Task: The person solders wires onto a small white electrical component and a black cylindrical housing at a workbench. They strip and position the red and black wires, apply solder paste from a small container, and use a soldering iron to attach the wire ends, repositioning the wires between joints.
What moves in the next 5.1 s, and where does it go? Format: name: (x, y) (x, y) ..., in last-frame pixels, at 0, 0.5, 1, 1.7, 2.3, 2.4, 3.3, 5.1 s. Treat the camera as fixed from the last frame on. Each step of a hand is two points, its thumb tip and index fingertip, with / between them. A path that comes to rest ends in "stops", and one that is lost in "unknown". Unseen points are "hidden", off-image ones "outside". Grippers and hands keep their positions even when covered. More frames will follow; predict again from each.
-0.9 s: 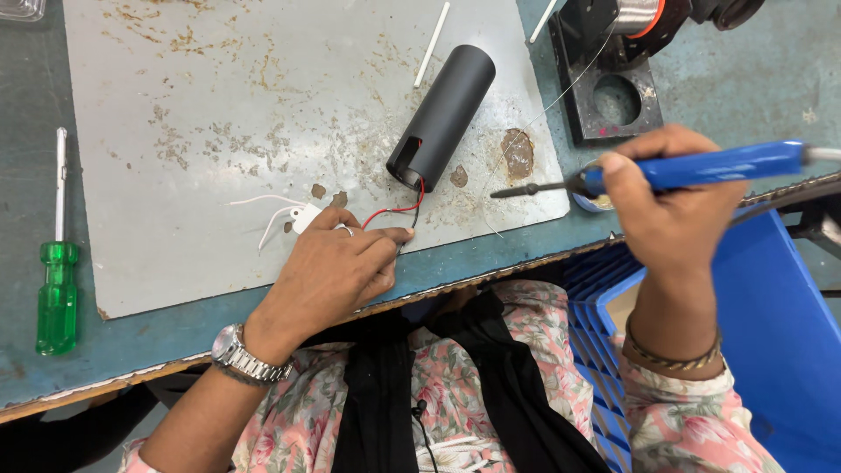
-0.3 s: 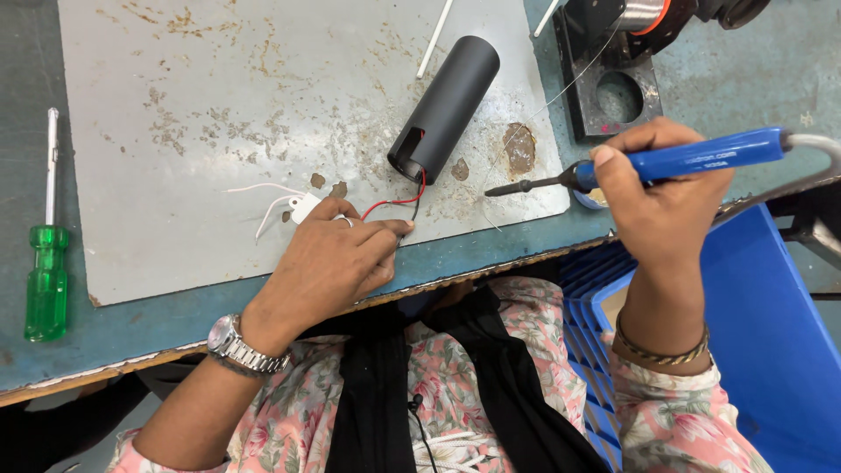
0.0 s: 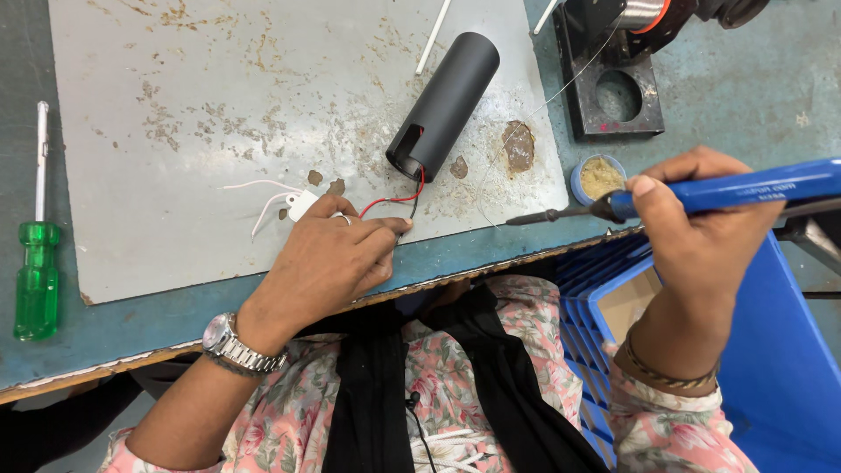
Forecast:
blue soldering iron: (683, 197) (661, 199) (684, 207) (664, 214) (610, 241) (592, 241) (577, 238) hidden
left hand: (389, 253)/(382, 246) (389, 252)/(387, 242) (391, 252)/(389, 242) (391, 253)/(387, 245) (397, 249)/(392, 242) (397, 250)/(393, 241) (399, 252)/(397, 242) (373, 249)/(366, 245)
right hand: (647, 181)/(648, 188) (621, 185)/(626, 200) (653, 188)/(656, 194) (627, 196)/(635, 202) (580, 221)/(586, 227) (552, 225)/(558, 228) (537, 219)/(544, 219) (747, 45)/(729, 55)

